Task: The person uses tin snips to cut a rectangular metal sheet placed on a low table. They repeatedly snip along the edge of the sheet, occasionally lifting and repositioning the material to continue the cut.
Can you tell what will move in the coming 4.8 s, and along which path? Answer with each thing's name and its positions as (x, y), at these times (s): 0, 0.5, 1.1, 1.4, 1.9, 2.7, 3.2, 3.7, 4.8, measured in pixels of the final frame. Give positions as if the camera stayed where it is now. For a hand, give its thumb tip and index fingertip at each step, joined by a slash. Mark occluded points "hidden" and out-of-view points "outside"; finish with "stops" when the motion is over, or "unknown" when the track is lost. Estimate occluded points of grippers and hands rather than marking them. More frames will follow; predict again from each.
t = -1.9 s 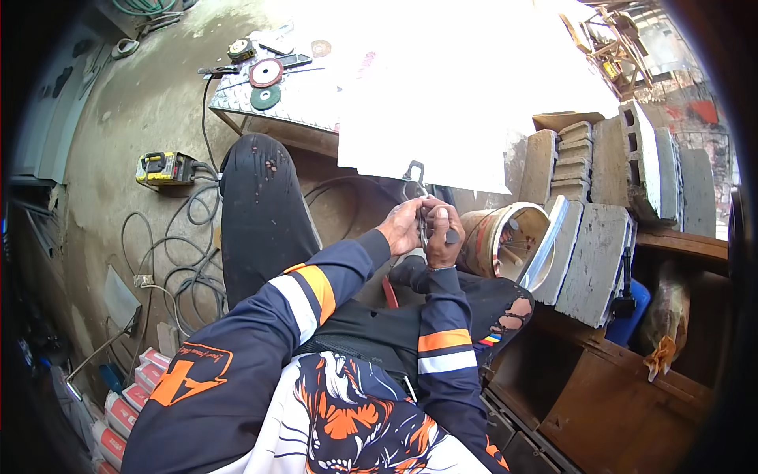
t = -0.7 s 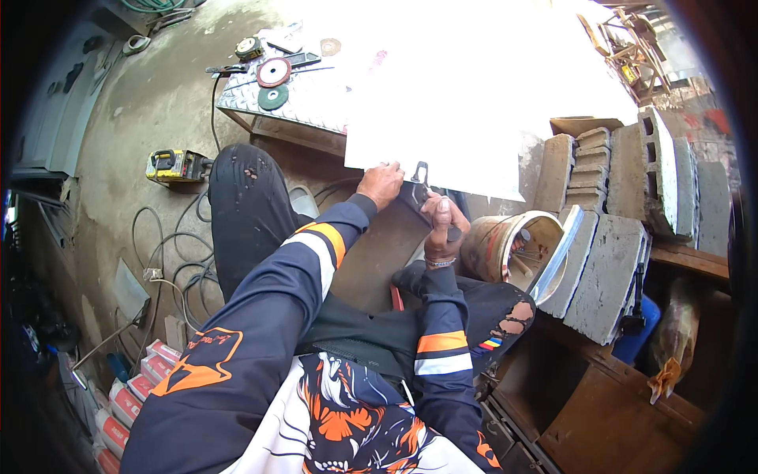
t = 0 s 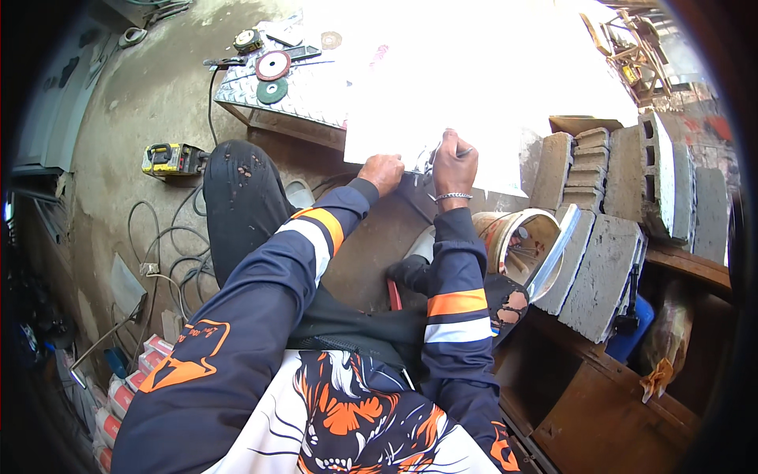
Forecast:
metal locking pliers: (431, 166) (415, 188) (405, 188) (407, 189) (417, 195) (438, 194) (436, 196) (438, 196) (431, 194)
left hand: (396, 168)/(394, 171) (400, 181)/(392, 182) (412, 195)/(422, 196) (418, 202)/(430, 203) (429, 225)/(441, 223) (448, 202)/(451, 214) (454, 198)/(464, 216) (453, 198)/(460, 219) (446, 209)/(453, 218)
right hand: (452, 130)/(438, 154) (413, 191)/(426, 197) (405, 203)/(410, 198) (415, 204)/(417, 198) (444, 195)/(436, 197) (464, 225)/(457, 221) (461, 229)/(453, 224) (469, 224)/(457, 219) (430, 224)/(433, 223)

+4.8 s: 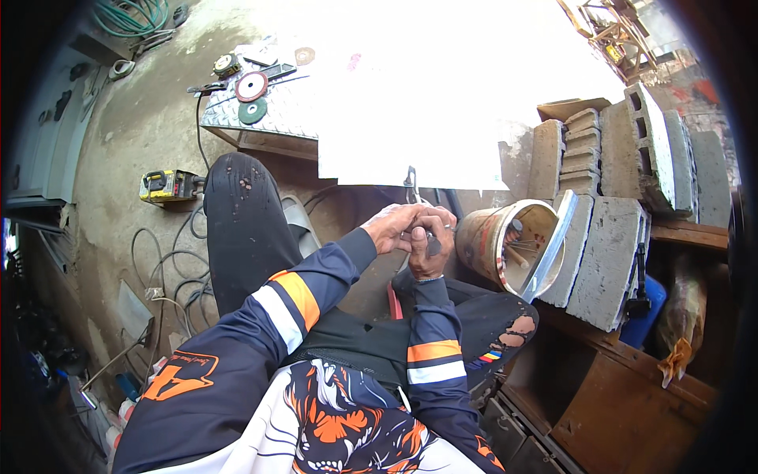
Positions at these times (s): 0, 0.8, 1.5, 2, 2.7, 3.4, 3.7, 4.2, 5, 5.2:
metal locking pliers: (415, 196) (415, 197) (419, 180) (423, 170) (391, 187) (393, 187) (403, 184) (420, 188) stops
left hand: (432, 210)/(441, 218) (397, 170)/(392, 135) (401, 178)/(401, 135) (397, 177)/(402, 141) (404, 194)/(416, 195) (399, 196)/(411, 198) (411, 195)/(437, 206) (433, 197)/(454, 209) (425, 192)/(439, 205) (407, 185)/(397, 196)
right hand: (413, 226)/(419, 225) (426, 233)/(422, 232) (449, 168)/(434, 189) (438, 140)/(430, 157) (390, 194)/(400, 197) (399, 200)/(399, 200) (427, 194)/(419, 195) (441, 218)/(433, 216) (433, 204)/(421, 209) (433, 204)/(422, 212)

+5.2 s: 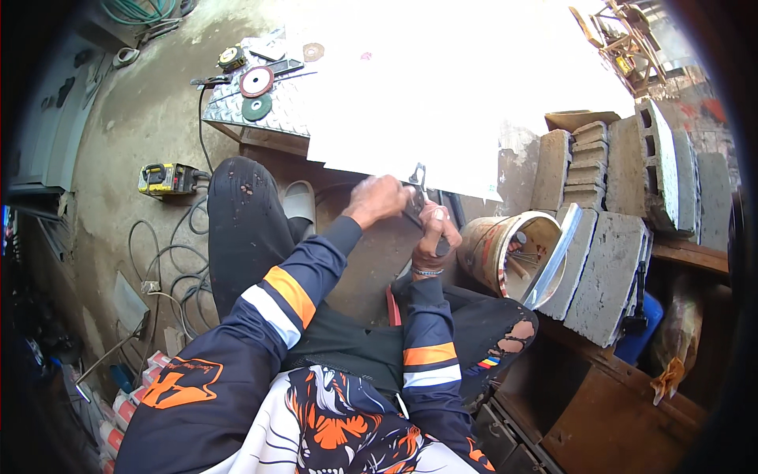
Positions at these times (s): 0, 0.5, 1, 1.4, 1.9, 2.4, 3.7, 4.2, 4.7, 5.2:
metal locking pliers: (420, 193) (413, 194) (412, 179) (409, 185) (410, 198) (409, 199) (421, 201) (426, 206) (426, 190) (428, 189)
left hand: (409, 191)/(399, 202) (399, 180)/(411, 132) (397, 181)/(415, 129) (395, 182)/(413, 135) (416, 211)/(428, 216) (415, 205)/(434, 213) (437, 210)/(450, 221) (428, 235)/(418, 230) (442, 221)/(446, 197) (404, 171)/(402, 156)
right hand: (437, 214)/(425, 222) (426, 227)/(418, 232) (442, 168)/(428, 190) (438, 177)/(422, 198) (411, 211)/(420, 211) (422, 225)/(421, 216) (442, 227)/(434, 222) (449, 223)/(433, 229) (436, 219)/(438, 214) (452, 208)/(439, 211)

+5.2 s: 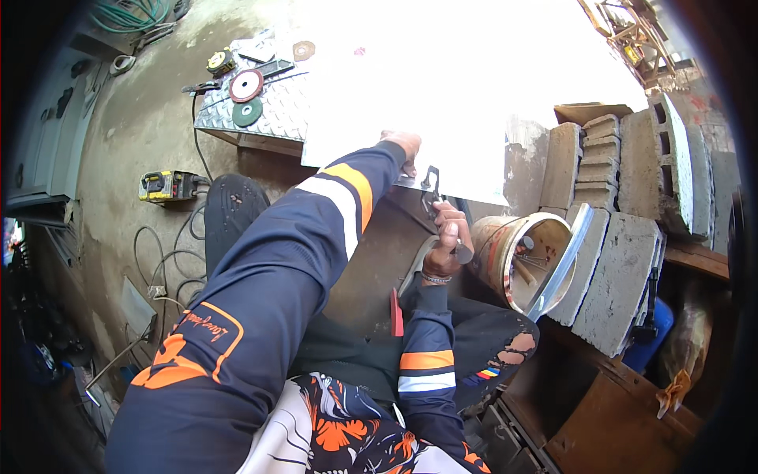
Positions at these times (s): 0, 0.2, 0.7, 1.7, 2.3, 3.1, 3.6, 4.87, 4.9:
metal locking pliers: (431, 198) (434, 192) (435, 183) (424, 205) (415, 206) (430, 208) (431, 212) (440, 208) (441, 207)
left hand: (410, 175)/(408, 158) (410, 178)/(412, 162) (415, 170)/(420, 157) (432, 207)/(446, 213) (422, 205)/(441, 216) (452, 211)/(459, 231) (454, 223)/(459, 235) (414, 173)/(405, 160) (412, 177)/(404, 164)
right hand: (456, 220)/(442, 222) (462, 216)/(444, 222) (471, 180)/(455, 198) (433, 224)/(437, 220) (429, 225)/(429, 220) (452, 242)/(450, 235) (446, 250)/(449, 243) (461, 233)/(444, 235) (463, 230)/(445, 233)

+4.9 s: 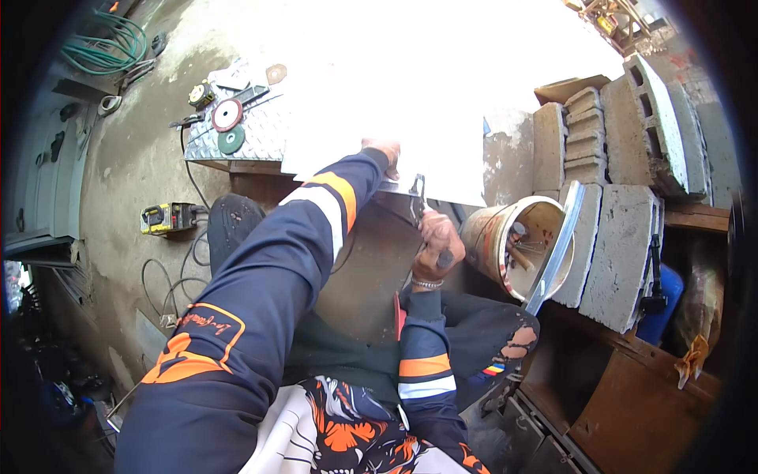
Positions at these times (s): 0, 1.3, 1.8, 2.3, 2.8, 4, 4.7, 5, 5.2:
metal locking pliers: (419, 205) (425, 209) (423, 209) (438, 209) (442, 210) (442, 201) (446, 188) (441, 208) (441, 208)
left hand: (396, 181)/(387, 169) (424, 205)/(440, 229) (433, 204)/(458, 215) (454, 206)/(469, 229) (466, 222)/(471, 237) (413, 183)/(404, 170) (409, 182)/(402, 178) (424, 187)/(411, 186) (434, 212)/(441, 221)
right hand: (443, 224)/(428, 230) (433, 213)/(441, 222) (452, 223)/(449, 222) (473, 230)/(467, 226) (470, 242)/(463, 237) (471, 209)/(454, 225) (476, 136)/(460, 164) (466, 197)/(448, 213) (462, 202)/(451, 212)

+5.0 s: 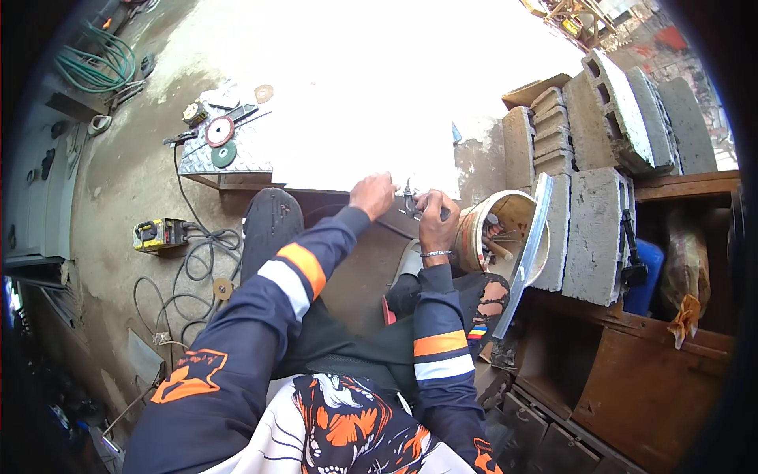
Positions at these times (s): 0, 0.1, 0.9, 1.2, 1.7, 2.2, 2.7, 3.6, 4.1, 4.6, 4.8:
metal locking pliers: (412, 201) (413, 203) (403, 202) (416, 206) (423, 205) (422, 204) (425, 207) (435, 182) (418, 212) (427, 213) (430, 210)
white rectangular metal sheet: (364, 122) (357, 122) (357, 122) (357, 122) (357, 122) (357, 122) (363, 131) (354, 141) (358, 134) (350, 134) (350, 134)
left hand: (397, 189)/(385, 189) (408, 209)/(415, 218) (415, 199)/(432, 221) (431, 201)/(450, 213) (439, 208)/(453, 218) (431, 217)/(425, 224) (377, 197)/(374, 193) (386, 194)/(375, 193) (392, 201)/(381, 189) (433, 212)/(451, 212) (431, 211)/(445, 218)
right hand: (433, 189)/(419, 206) (430, 194)/(422, 205) (443, 198)/(437, 199) (450, 216)/(443, 215) (443, 224)/(441, 224) (459, 209)/(439, 223) (451, 199)/(436, 212) (456, 136)/(447, 157) (443, 196)/(433, 210) (450, 211)/(448, 212) (453, 211)/(450, 208)

